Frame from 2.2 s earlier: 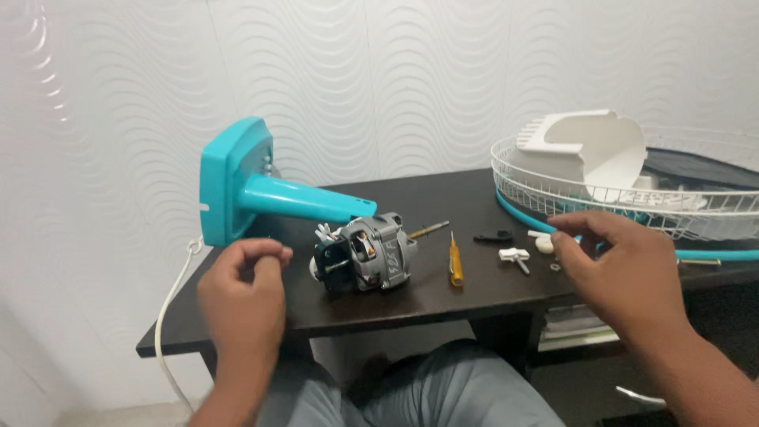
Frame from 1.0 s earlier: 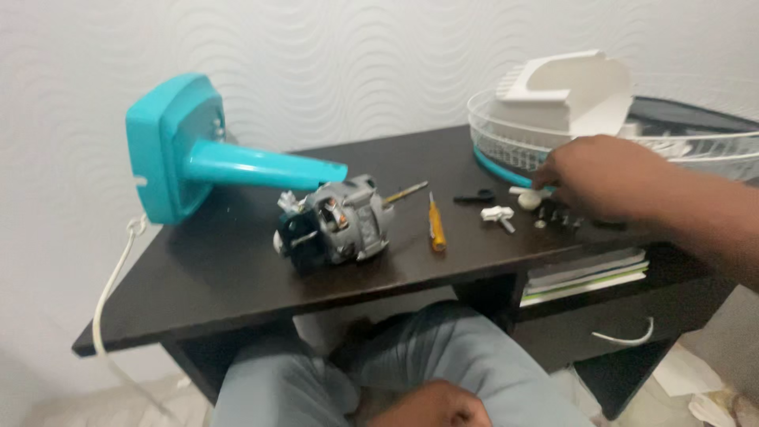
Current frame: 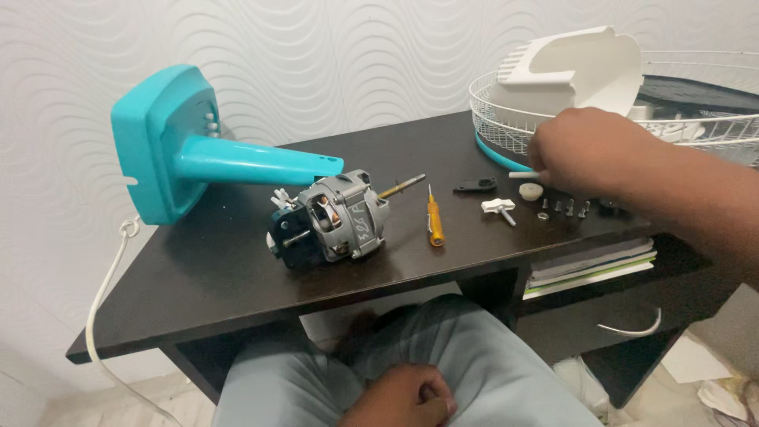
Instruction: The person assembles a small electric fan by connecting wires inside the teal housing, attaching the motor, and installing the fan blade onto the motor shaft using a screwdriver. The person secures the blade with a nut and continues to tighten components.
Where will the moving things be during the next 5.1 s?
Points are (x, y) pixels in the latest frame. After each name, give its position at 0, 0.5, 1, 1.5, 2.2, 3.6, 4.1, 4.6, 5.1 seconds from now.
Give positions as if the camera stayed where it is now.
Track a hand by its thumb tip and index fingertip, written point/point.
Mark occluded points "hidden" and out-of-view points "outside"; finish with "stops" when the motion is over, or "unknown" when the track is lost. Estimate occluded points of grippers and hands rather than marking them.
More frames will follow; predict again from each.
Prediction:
white plastic shaft: (524, 174) (510, 149) (519, 151) (327, 175) (318, 195) (310, 218) (270, 234) (298, 241) (301, 246)
small cream plastic gear: (530, 191) (527, 189) (452, 200) (335, 216) (306, 223) (283, 215) (305, 233) (305, 237) (311, 243)
left hand: (454, 406)/(446, 409) (455, 394)/(449, 395) (436, 235)/(444, 222) (313, 225)/(308, 182) (310, 239)/(310, 211) (271, 221)/(295, 200) (297, 240)/(308, 223) (297, 245)/(307, 225) (297, 247)/(313, 233)
right hand: (546, 180)/(549, 173) (529, 177)/(523, 168) (533, 184)/(531, 161) (342, 214)/(336, 203) (322, 236)/(318, 220) (333, 233)/(335, 213) (318, 237)/(319, 245) (314, 255)/(313, 237) (318, 266)/(315, 227)

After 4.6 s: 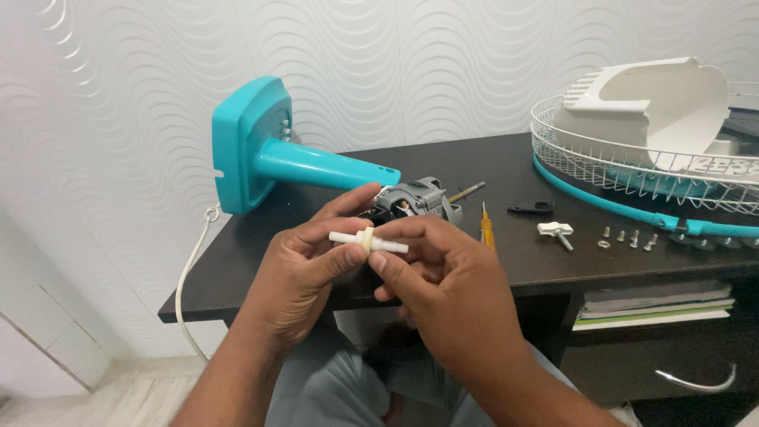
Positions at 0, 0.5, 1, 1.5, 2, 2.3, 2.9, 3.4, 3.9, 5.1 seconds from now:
white plastic shaft: (374, 243) (375, 249) (380, 253) (399, 248) (395, 245) (407, 268) (404, 254) (391, 258) (388, 242) (396, 241)
small cream plastic gear: (366, 240) (372, 246) (374, 248) (393, 243) (387, 239) (403, 262) (398, 248) (385, 253) (381, 234) (384, 227)
grey metal fan motor: (412, 206) (412, 206) (412, 206) (412, 206) (412, 206) (419, 215) (424, 210) (423, 211) (423, 206) (432, 208)
left hand: (360, 247)/(370, 229) (361, 249)/(375, 237) (361, 251)/(373, 231) (367, 229)/(359, 205) (349, 226)/(346, 206) (352, 223)/(356, 212) (359, 222)/(366, 214) (348, 215)/(366, 217) (365, 218)/(373, 215) (374, 233)/(381, 220)
right hand: (376, 258)/(375, 241) (379, 269)/(377, 232) (380, 268)/(389, 235) (391, 260)/(402, 243) (382, 256)/(397, 233) (397, 276)/(415, 263) (394, 265)/(407, 248) (382, 271)/(394, 244) (376, 247)/(390, 233) (393, 264)/(395, 227)

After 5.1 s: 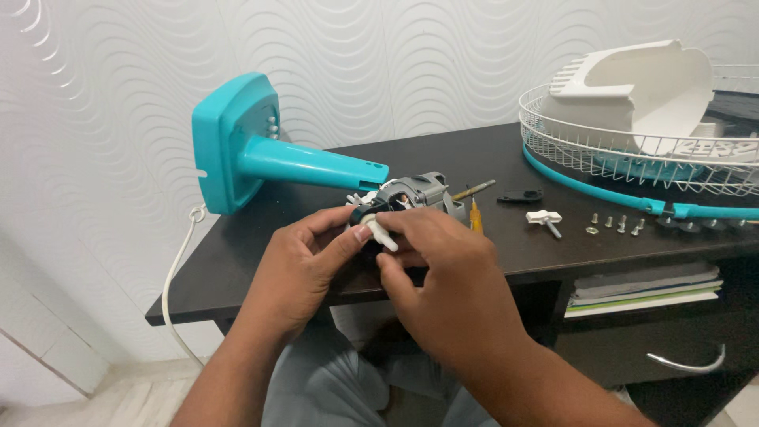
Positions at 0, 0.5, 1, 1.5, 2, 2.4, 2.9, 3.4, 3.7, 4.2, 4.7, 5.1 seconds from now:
white plastic shaft: (383, 236) (386, 231) (394, 230) (399, 227) (393, 229) (401, 230) (391, 229) (394, 225) (399, 227) (397, 225) (391, 223) (400, 228)
small cream plastic gear: (371, 223) (377, 227) (385, 227) stops
left hand: (363, 229)/(370, 216) (361, 231)/(373, 213) (371, 240)/(370, 210) (386, 249)/(379, 219) (387, 246)/(374, 212) (385, 245)/(370, 207) (386, 247)/(367, 206) (384, 244)/(366, 211) (386, 246)/(364, 213) (387, 244)/(353, 207) (388, 246)/(363, 214) (389, 245)/(364, 211)
right hand: (381, 260)/(382, 223) (382, 238)/(399, 238) (389, 237)/(406, 241) (409, 233)/(419, 233) (400, 230)/(414, 235) (400, 241)/(406, 233) (394, 220)/(413, 246) (390, 229)/(413, 238) (399, 214)/(418, 263) (401, 215)/(418, 250) (399, 220)/(414, 240) (405, 236)/(411, 229)

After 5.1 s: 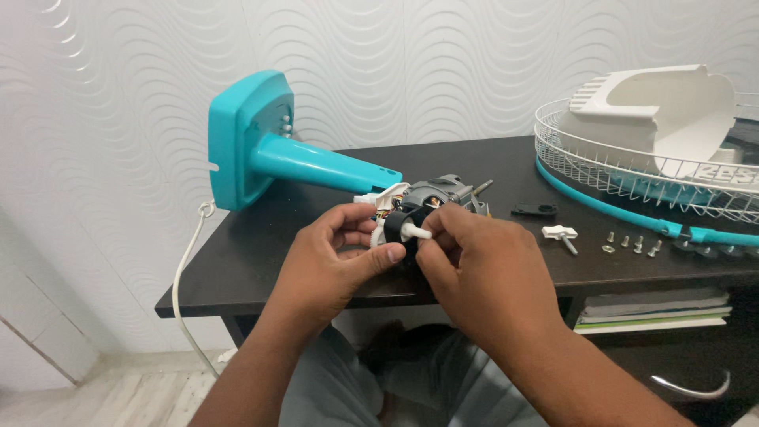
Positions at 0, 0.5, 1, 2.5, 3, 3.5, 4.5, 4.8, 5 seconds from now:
right hand: (422, 241)/(427, 235) (420, 219)/(436, 262) (416, 245)/(429, 227) (419, 227)/(431, 242) (412, 230)/(434, 252) (417, 229)/(432, 245) (416, 229)/(433, 247) (416, 240)/(426, 232) (421, 244)/(426, 229)

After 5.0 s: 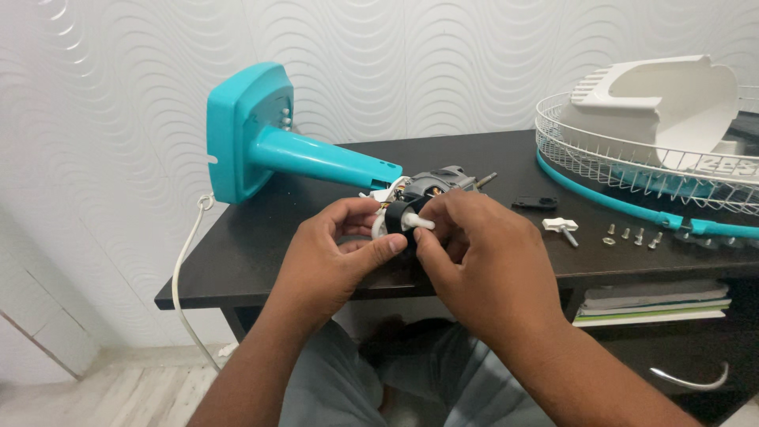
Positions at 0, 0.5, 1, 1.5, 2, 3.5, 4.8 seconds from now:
right hand: (423, 236)/(428, 220) (415, 226)/(427, 223) (418, 229)/(428, 219) (416, 225)/(428, 223) (422, 224)/(433, 224) (468, 249)/(476, 238) (533, 276)/(523, 266)

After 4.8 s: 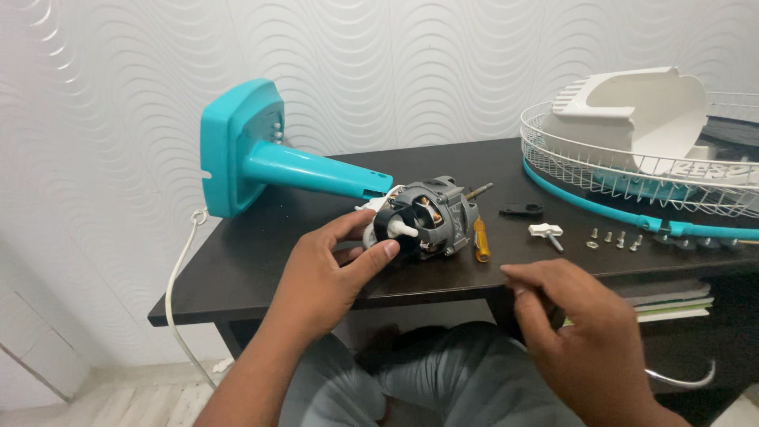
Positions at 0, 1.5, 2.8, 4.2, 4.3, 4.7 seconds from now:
grey metal fan motor: (426, 218) (419, 219) (427, 217) (424, 207) (424, 205) (401, 211)
black plastic gearbox cover: (522, 211) (522, 211) (479, 174) (401, 242) stops
right hand: (520, 285)/(510, 275) (629, 254)/(643, 235) (501, 181)/(481, 160) (422, 243)/(413, 226) (424, 235)/(417, 217) (415, 217)/(403, 206)

